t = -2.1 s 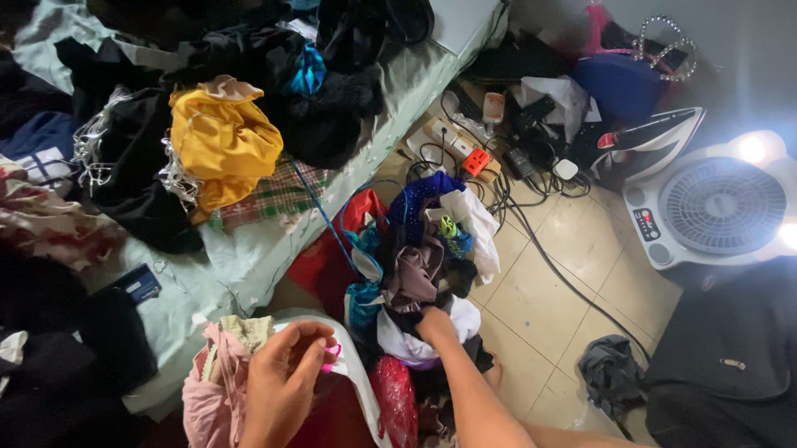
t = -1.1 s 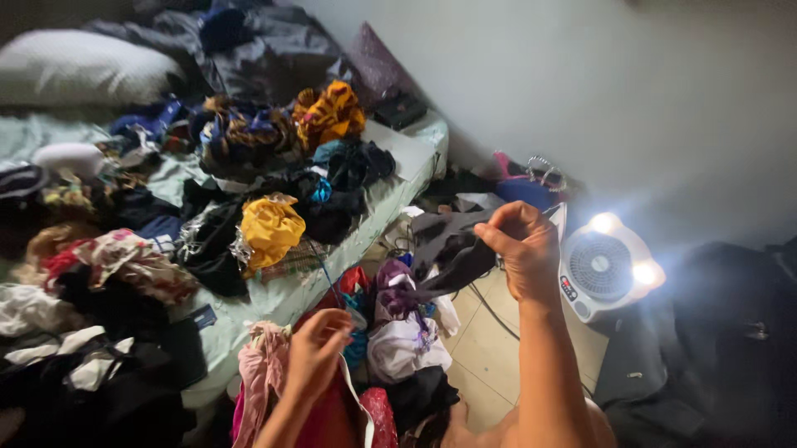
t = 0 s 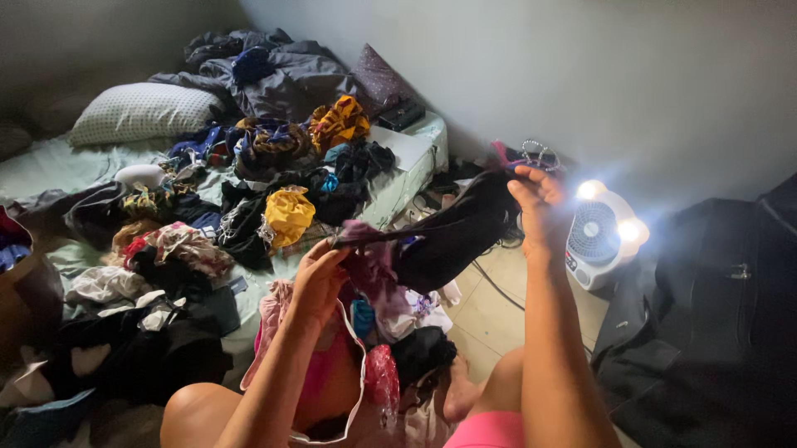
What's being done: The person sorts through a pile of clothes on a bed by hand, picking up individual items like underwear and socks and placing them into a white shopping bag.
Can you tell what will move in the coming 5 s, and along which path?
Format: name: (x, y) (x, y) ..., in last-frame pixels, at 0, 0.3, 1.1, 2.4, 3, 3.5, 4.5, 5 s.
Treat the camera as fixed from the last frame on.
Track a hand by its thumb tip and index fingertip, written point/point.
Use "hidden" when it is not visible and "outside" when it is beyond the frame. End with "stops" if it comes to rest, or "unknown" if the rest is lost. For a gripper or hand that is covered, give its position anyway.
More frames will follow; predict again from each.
purple lace underwear: (371, 268) (379, 312) (367, 319) (388, 276) (378, 303) (341, 383) (385, 302) (369, 317)
black underwear: (451, 236) (445, 281) (384, 346) outside stops
left hand: (340, 250)/(345, 242) (363, 255)/(364, 246) (344, 264)/(338, 250) (260, 288)/(272, 282) (277, 285)/(289, 294) (327, 313)/(335, 325) (299, 330)/(303, 326) (242, 324)/(255, 337)
right hand: (512, 185)/(519, 170) (437, 243)/(442, 223) (373, 304)/(372, 286) (478, 222)/(475, 215) (457, 235)/(450, 219) (378, 292)/(374, 289) (472, 217)/(466, 220) (487, 224)/(487, 226)

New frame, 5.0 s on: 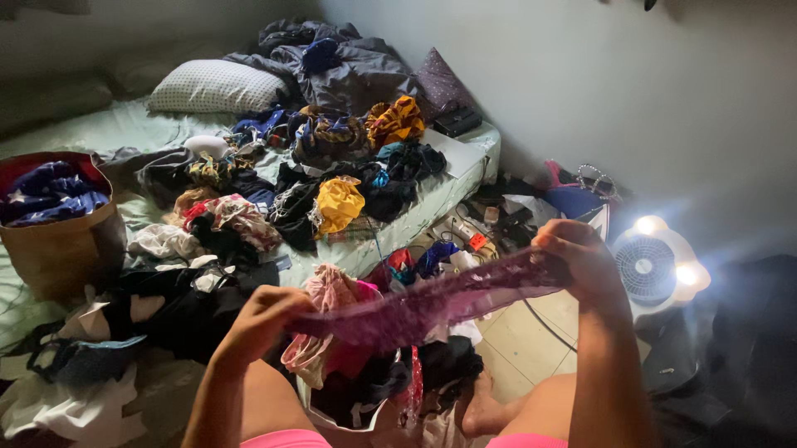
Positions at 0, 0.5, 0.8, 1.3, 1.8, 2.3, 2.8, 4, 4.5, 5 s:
purple lace underwear: (417, 309) (409, 289) (408, 284) (404, 284) (400, 299) (403, 299) (394, 359) (393, 362) (373, 356) (382, 332)
left hand: (300, 297)/(309, 310) (304, 295)/(302, 291) (308, 298)/(305, 284) (309, 303)/(298, 295) (298, 301)/(285, 294) (318, 297)/(317, 287) (351, 286)/(370, 251) (374, 310)/(379, 311) (342, 309)/(350, 305) (363, 324)/(366, 317)
right hand: (543, 237)/(542, 239) (509, 275)/(514, 266) (503, 261)/(505, 244) (499, 259)/(505, 252) (520, 245)/(512, 234) (505, 233)/(494, 230) (433, 274)/(425, 282) (401, 297)/(401, 297) (385, 309)/(383, 310) (414, 269)/(406, 266)

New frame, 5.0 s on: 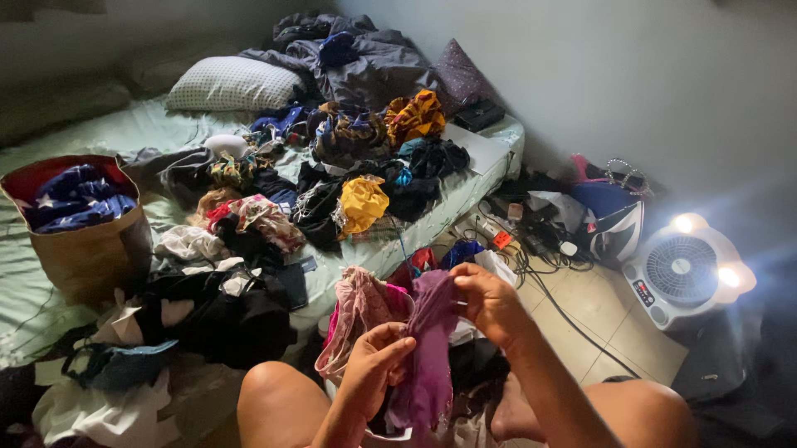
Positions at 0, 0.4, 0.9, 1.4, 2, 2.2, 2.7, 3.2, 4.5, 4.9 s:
purple lace underwear: (427, 348) (443, 319) (443, 345) (438, 283) (422, 308) (415, 317) (419, 351) (426, 322) stops
left hand: (407, 339)/(408, 331) (395, 318)/(404, 315) (407, 321)/(409, 310) (406, 265)/(407, 270) (401, 263)/(383, 207) (367, 278)/(347, 227) (327, 290)/(313, 259) (361, 301)/(362, 289) (322, 297)/(324, 296) (330, 281)/(351, 274)
right hand: (459, 282)/(451, 279) (483, 277)/(474, 271) (489, 271)/(478, 266) (513, 247)/(505, 239) (472, 299)/(448, 300) (486, 292)/(470, 295) (539, 320)/(486, 266) (497, 303)/(481, 238) (538, 256)/(535, 249) (524, 262)/(525, 255)

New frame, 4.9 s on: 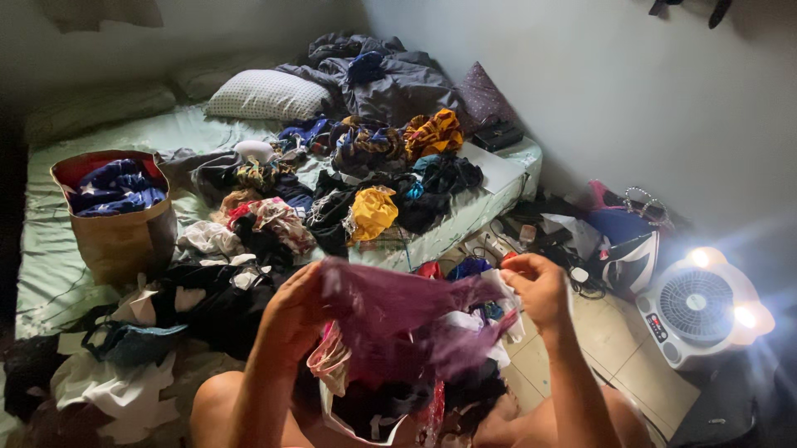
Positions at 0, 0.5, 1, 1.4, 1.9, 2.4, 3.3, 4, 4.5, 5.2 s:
purple lace underwear: (405, 314) (409, 322) (421, 319) (439, 296) (410, 303) (398, 301) (395, 319) (334, 301) (343, 303) (359, 306)
black underwear: (380, 401) (380, 401) (380, 401) (380, 401) (380, 401) (380, 401) (380, 401) (380, 401) (320, 312) (412, 349)
left hand: (311, 268)/(333, 264) (362, 271)/(379, 235) (402, 298)/(390, 248) (368, 356)/(360, 344) (350, 331)/(347, 321) (347, 345)/(337, 338) (342, 358)/(338, 352) (324, 355)/(321, 355) (330, 343)/(328, 338) (366, 325)/(363, 317)
right hand: (503, 269)/(505, 263) (437, 297)/(427, 283) (445, 282)/(440, 270) (526, 231)/(528, 229) (514, 241)/(514, 241) (487, 244)/(485, 238) (484, 253)/(481, 242) (357, 267)/(354, 260) (416, 351)/(418, 346) (463, 286)/(465, 283)

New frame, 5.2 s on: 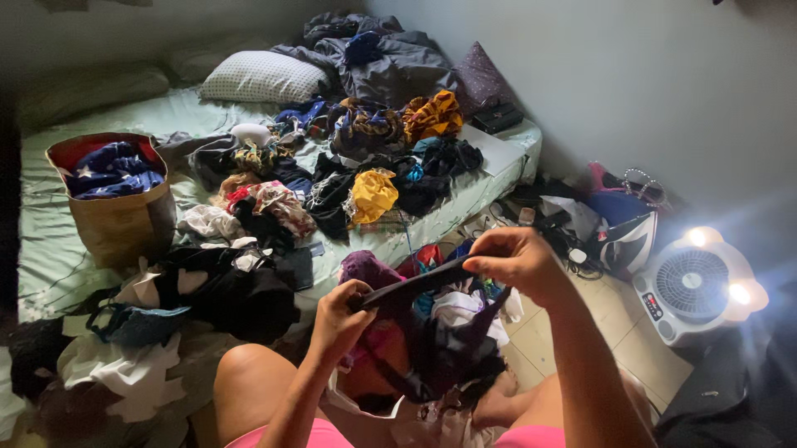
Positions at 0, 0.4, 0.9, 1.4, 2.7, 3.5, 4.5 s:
black underwear: (436, 317) (428, 316) (411, 301) (409, 296) (370, 299) (365, 298) (369, 284)
bundle of pink underwear: (374, 333) (374, 333) (374, 333) (374, 333) (374, 333) (374, 333) (338, 287)
left hand: (373, 308)/(370, 300) (317, 276)/(317, 270) (271, 285)/(274, 282) (276, 288)/(281, 273) (334, 356)/(315, 344) (327, 345)/(321, 342) (330, 309)/(331, 305)
right hand: (469, 268)/(471, 265) (523, 253)/(530, 248) (551, 245)/(539, 240) (543, 249)/(530, 240) (361, 242)/(360, 224) (367, 350)/(361, 331) (345, 328)/(347, 297)

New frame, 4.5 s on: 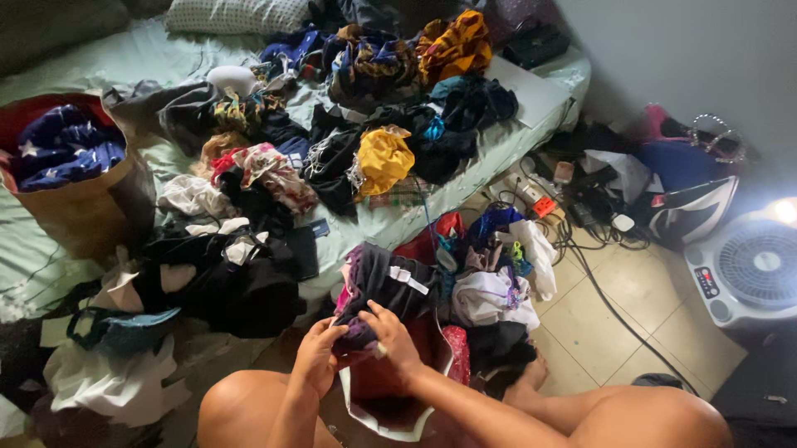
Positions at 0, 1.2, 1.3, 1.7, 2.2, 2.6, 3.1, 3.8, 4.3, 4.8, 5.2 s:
bundle of pink underwear: (351, 296) (395, 294) (397, 295) (400, 290) (390, 282) (438, 320) (444, 344) (428, 328) (432, 298) (399, 266) (434, 278)
left hand: (343, 327)/(344, 318) (357, 258)/(362, 259) (357, 257)/(362, 257) (345, 260)/(347, 269) (341, 246)/(325, 239) (392, 314)/(393, 273) (396, 364)/(411, 339) (416, 375)/(436, 365) (426, 343)/(422, 315) (385, 281)/(375, 265) (399, 283)/(399, 273)
right hand: (361, 344)/(363, 307) (401, 259)/(409, 257) (401, 284)/(412, 263) (415, 253)/(417, 242) (398, 277)/(383, 250) (426, 304)/(411, 282) (466, 361)/(436, 345) (496, 361)/(447, 353) (467, 337)/(445, 328) (452, 294)/(457, 277) (440, 284)/(429, 278)

